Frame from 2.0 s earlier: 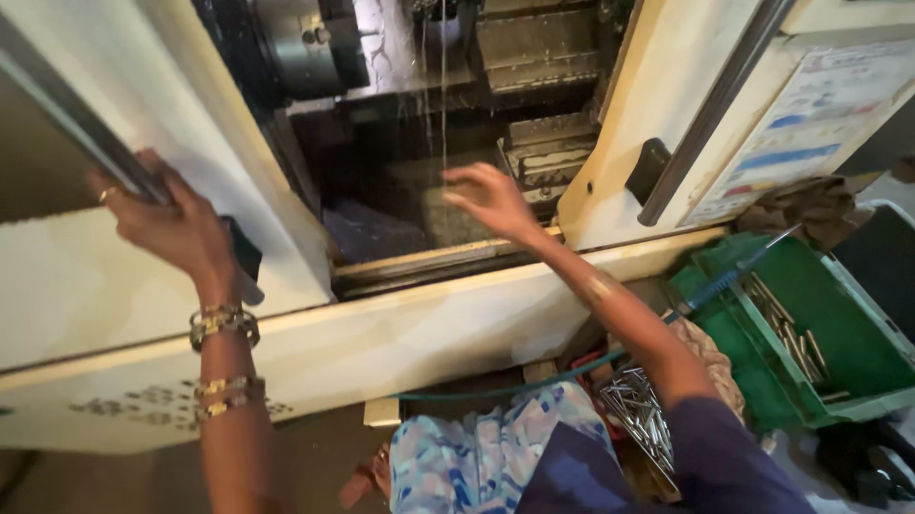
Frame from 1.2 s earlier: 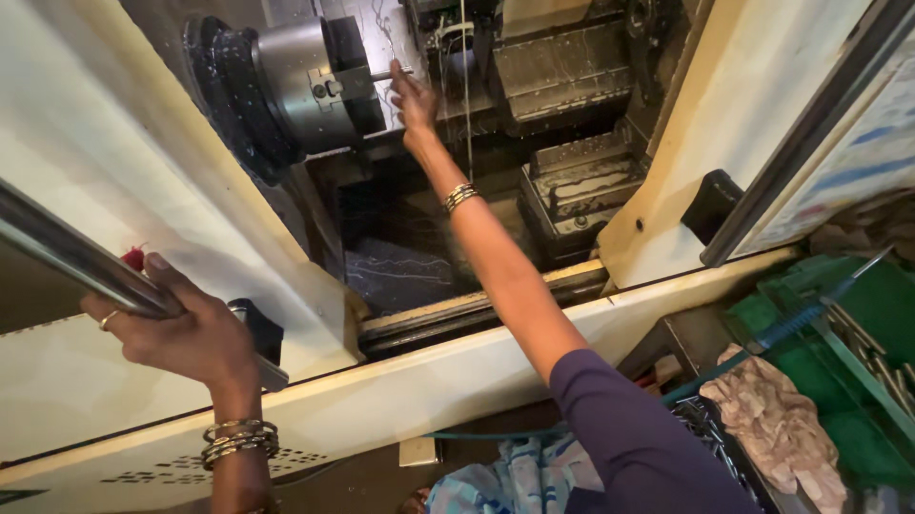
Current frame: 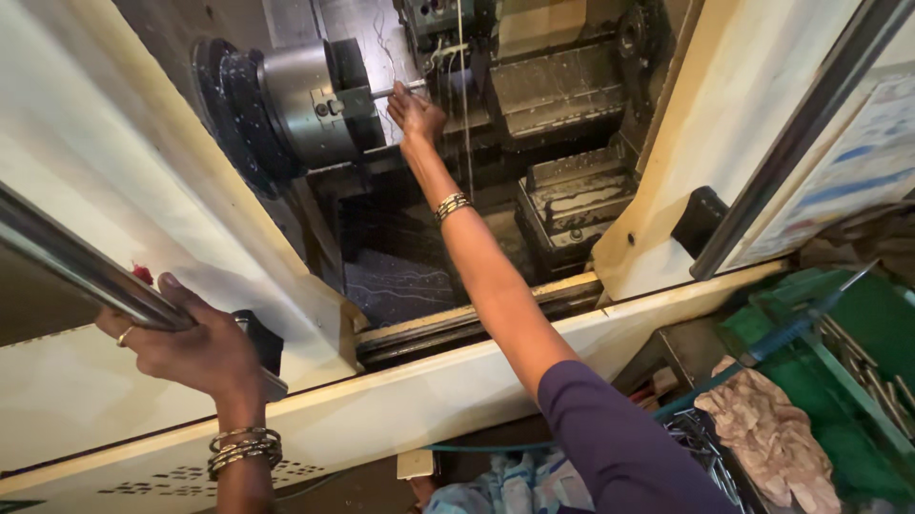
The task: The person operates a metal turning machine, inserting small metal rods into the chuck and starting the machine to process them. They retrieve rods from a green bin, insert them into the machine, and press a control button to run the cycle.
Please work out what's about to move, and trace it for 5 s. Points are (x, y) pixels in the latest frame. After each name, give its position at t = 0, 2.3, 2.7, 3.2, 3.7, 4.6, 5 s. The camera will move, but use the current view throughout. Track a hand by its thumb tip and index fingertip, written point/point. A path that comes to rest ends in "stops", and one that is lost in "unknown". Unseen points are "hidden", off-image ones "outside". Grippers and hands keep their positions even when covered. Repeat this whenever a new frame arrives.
cream sliding machine door with window and bar handle: (129, 271) (404, 279) (452, 197) (538, 156) (557, 166) (572, 241) (580, 248)
left hand: (166, 284)/(120, 287) (365, 236)/(355, 235) (483, 187)/(480, 197) (662, 158)/(640, 165) (665, 185)/(642, 174) (642, 206)/(607, 173) (641, 216)/(611, 183)
right hand: (395, 84)/(398, 86) (835, 263)/(861, 272) (883, 314)/(870, 332) (877, 307)/(854, 332) (860, 304)/(840, 329) (787, 345)/(819, 341) (805, 340)/(821, 326)

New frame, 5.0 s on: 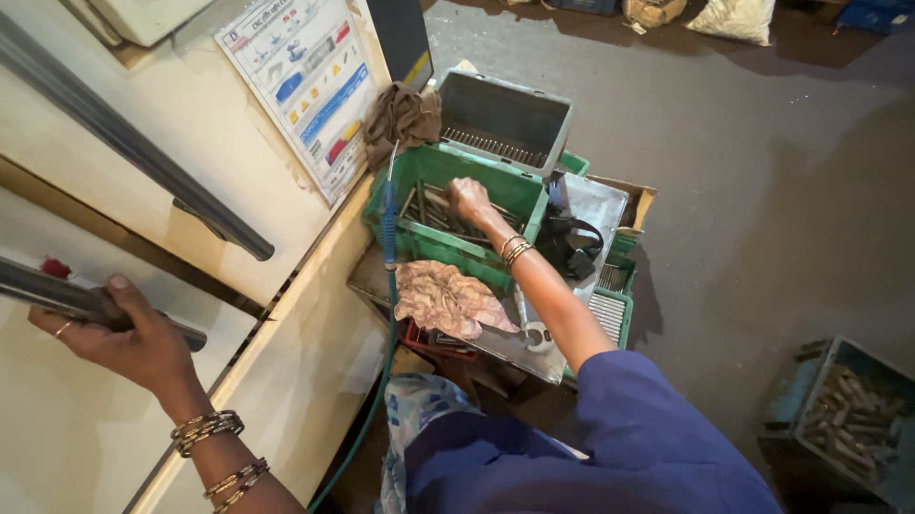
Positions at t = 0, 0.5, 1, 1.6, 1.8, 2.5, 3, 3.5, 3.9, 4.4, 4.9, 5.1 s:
cream sliding machine door with window and bar handle: (86, 357) (101, 368) (97, 369) (20, 337) (15, 341) (73, 354) (106, 354) (122, 346) (111, 354) (99, 352) stops
small hollow metal rod: hidden (446, 167) (445, 182) (446, 180) (442, 183) stops
left hand: (118, 286)/(56, 285) (128, 286)/(59, 291) (125, 293)/(59, 292) (121, 284)/(63, 275) (121, 283)/(57, 274) (132, 292)/(62, 283) (134, 298)/(61, 289) (138, 290)/(61, 283) stops
right hand: (448, 209)/(448, 192) (444, 176)/(442, 162) (441, 180)/(439, 182) (436, 192)/(445, 192) stops

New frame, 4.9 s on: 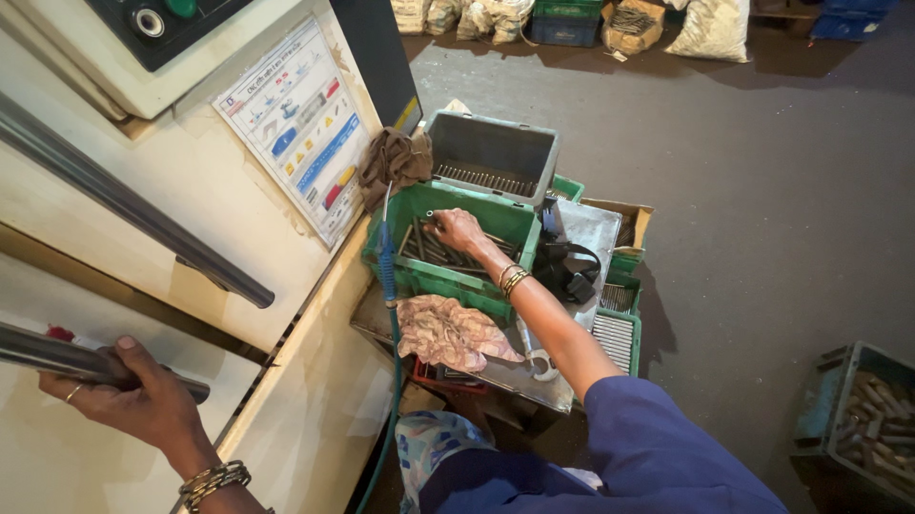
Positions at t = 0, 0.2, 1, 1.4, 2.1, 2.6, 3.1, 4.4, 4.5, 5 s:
cream sliding machine door with window and bar handle: (86, 407) (85, 408) (77, 407) (74, 408) (79, 406) (85, 405) (75, 405) (35, 396) (35, 399) (5, 395)
left hand: (125, 344)/(59, 343) (125, 340)/(58, 344) (123, 338)/(57, 342) (123, 340)/(56, 345) (127, 339)/(55, 341) (126, 334)/(56, 343) (128, 347)/(61, 343) (125, 339)/(63, 340) (126, 344)/(62, 341) (89, 322)/(100, 324)
right hand: (426, 227)/(436, 225) (426, 227)/(436, 225) (426, 227)/(436, 224) (425, 228)/(437, 225) (423, 225)/(434, 222) (421, 210)/(425, 205) (419, 223)/(435, 221) stops

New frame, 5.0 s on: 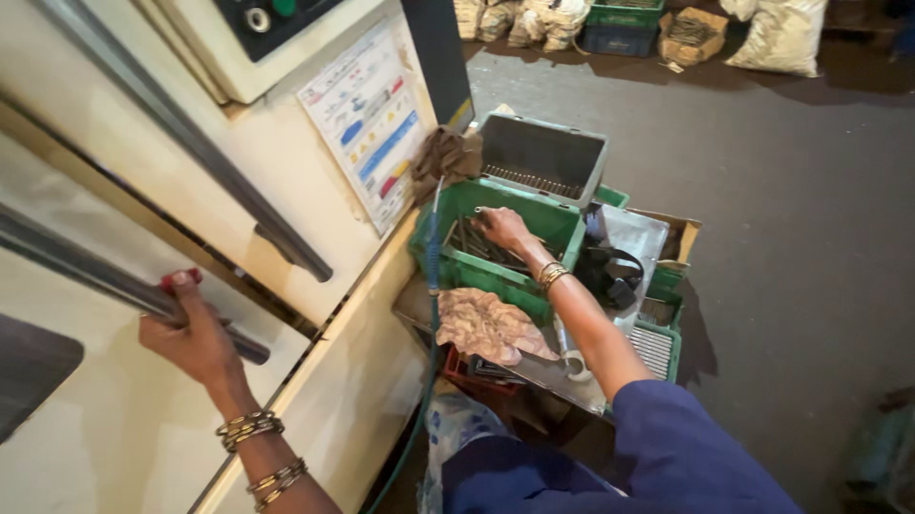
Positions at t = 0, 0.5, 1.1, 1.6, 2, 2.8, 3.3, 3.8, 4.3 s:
cream sliding machine door with window and bar handle: (114, 328) outside outside outside outside outside outside outside outside
small hollow metal rod: (482, 213) (485, 211) (483, 211) (425, 240) (89, 326) (11, 302) outside (0, 298) outside
left hand: (182, 274)/(190, 278) (103, 331)/(120, 332) outside outside outside outside outside outside outside
right hand: (473, 223)/(480, 220) (476, 221)/(482, 218) (473, 221)/(484, 219) (417, 236)/(414, 239) (70, 327)/(69, 332) (9, 278)/(1, 298) outside outside outside

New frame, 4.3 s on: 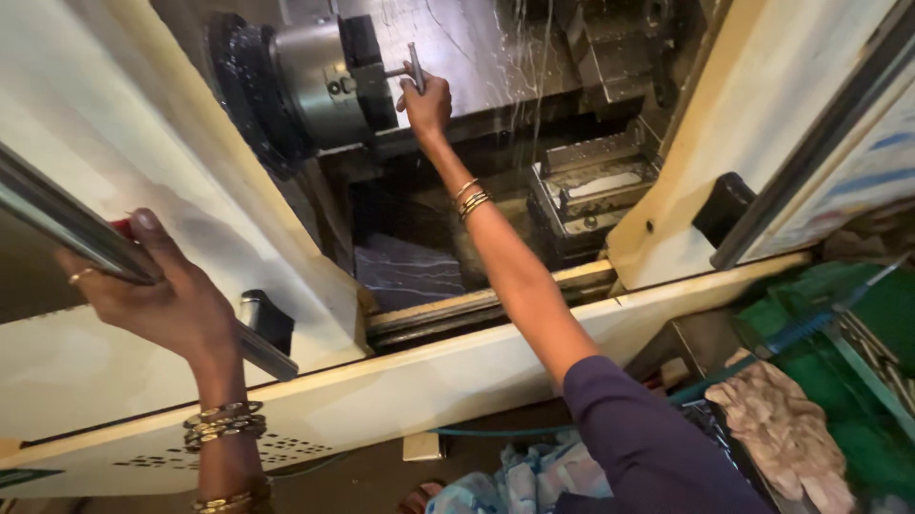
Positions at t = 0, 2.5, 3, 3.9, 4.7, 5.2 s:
cream sliding machine door with window and bar handle: (129, 243) (313, 280) (444, 243) (609, 215) (450, 206) (450, 206)
small hollow metal rod: (399, 71) outside (778, 390) outside (777, 476) (741, 478)
left hand: (140, 217)/(128, 230) (260, 225)/(251, 224) (436, 218)/(417, 206) (620, 186)/(574, 152) (638, 390)/(614, 348) (613, 392)/(585, 364)
right hand: (402, 82)/(403, 69) (909, 96)/outside (668, 347)/(683, 339) outside (644, 403)/(645, 384) (625, 388)/(629, 369)

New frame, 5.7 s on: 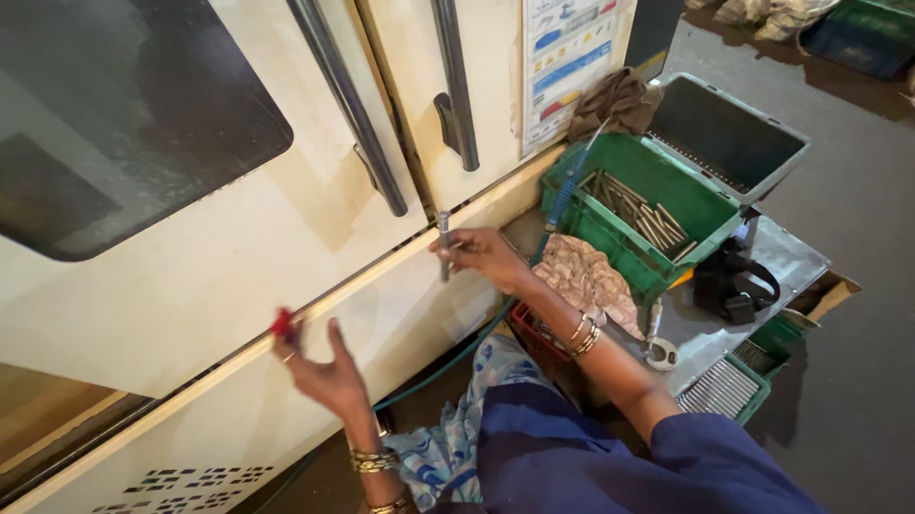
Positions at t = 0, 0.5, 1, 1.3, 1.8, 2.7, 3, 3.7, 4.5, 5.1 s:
small hollow metal rod: (445, 246) (422, 258) (427, 263) (427, 263) (429, 265) (394, 302) (408, 304) stops
left hand: (331, 320)/(275, 316) (429, 299)/(390, 283) (433, 299)/(394, 281) (430, 289)/(385, 275) (429, 294)/(390, 291) (392, 292)/(365, 268) (406, 298)/(375, 267) stops
right hand: (441, 255)/(433, 250) (426, 284)/(412, 276) (428, 265)/(416, 256) (425, 273)/(421, 264) (427, 269)/(424, 263) (422, 306)/(405, 297) (428, 300)/(414, 305) (424, 296)/(417, 306) (422, 296)/(414, 307) (417, 304)/(412, 314)

